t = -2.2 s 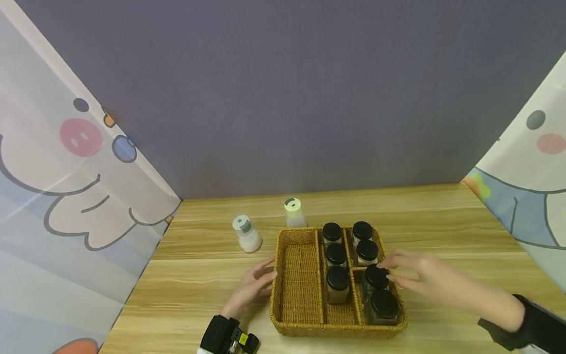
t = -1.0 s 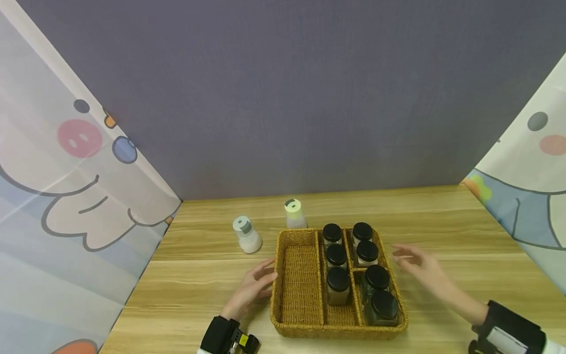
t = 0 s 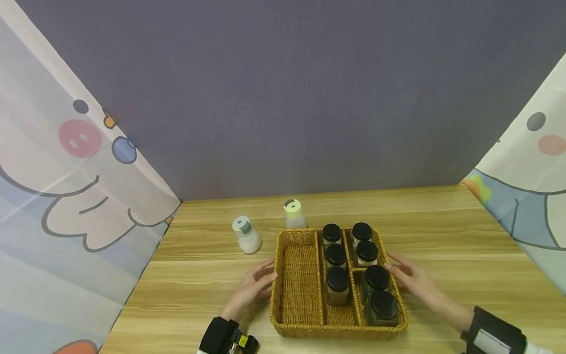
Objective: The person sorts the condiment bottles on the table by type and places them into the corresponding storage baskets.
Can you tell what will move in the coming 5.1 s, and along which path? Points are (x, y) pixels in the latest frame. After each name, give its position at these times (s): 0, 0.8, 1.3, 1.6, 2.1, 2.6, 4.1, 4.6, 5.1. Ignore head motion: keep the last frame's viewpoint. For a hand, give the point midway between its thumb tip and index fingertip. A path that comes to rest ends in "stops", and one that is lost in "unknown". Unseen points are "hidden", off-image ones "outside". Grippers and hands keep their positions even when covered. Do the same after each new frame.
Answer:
white shaker bottle with pale blue cap: (247, 235) (247, 235) (247, 235) (247, 235) (247, 235) (248, 235) (248, 236) (250, 229) (256, 225)
left hand: (273, 272) (273, 273) (266, 260) (257, 245) (249, 228) (247, 227) (250, 227) (253, 222) (259, 217)

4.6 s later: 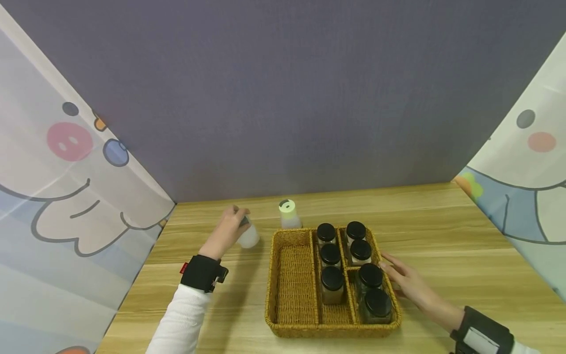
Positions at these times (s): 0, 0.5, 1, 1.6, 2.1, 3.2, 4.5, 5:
white shaker bottle with pale blue cap: (245, 230) (250, 226) (257, 223) (273, 226) (289, 235) (295, 249) stops
left hand: (247, 223) (254, 218) (262, 215) (280, 218) (296, 227) (303, 244) (302, 248) (301, 249)

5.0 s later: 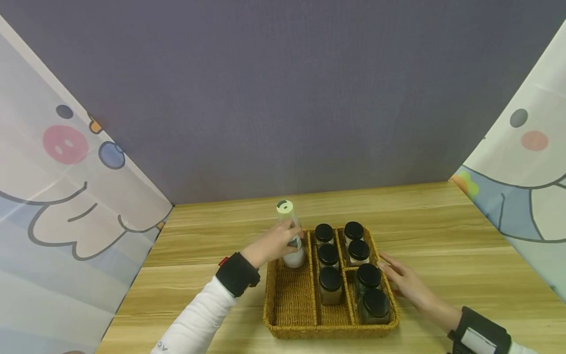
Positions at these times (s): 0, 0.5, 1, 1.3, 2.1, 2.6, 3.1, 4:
left hand: (300, 249) (300, 237) (293, 218) (291, 214) (291, 211) (292, 212) (292, 214) (289, 205)

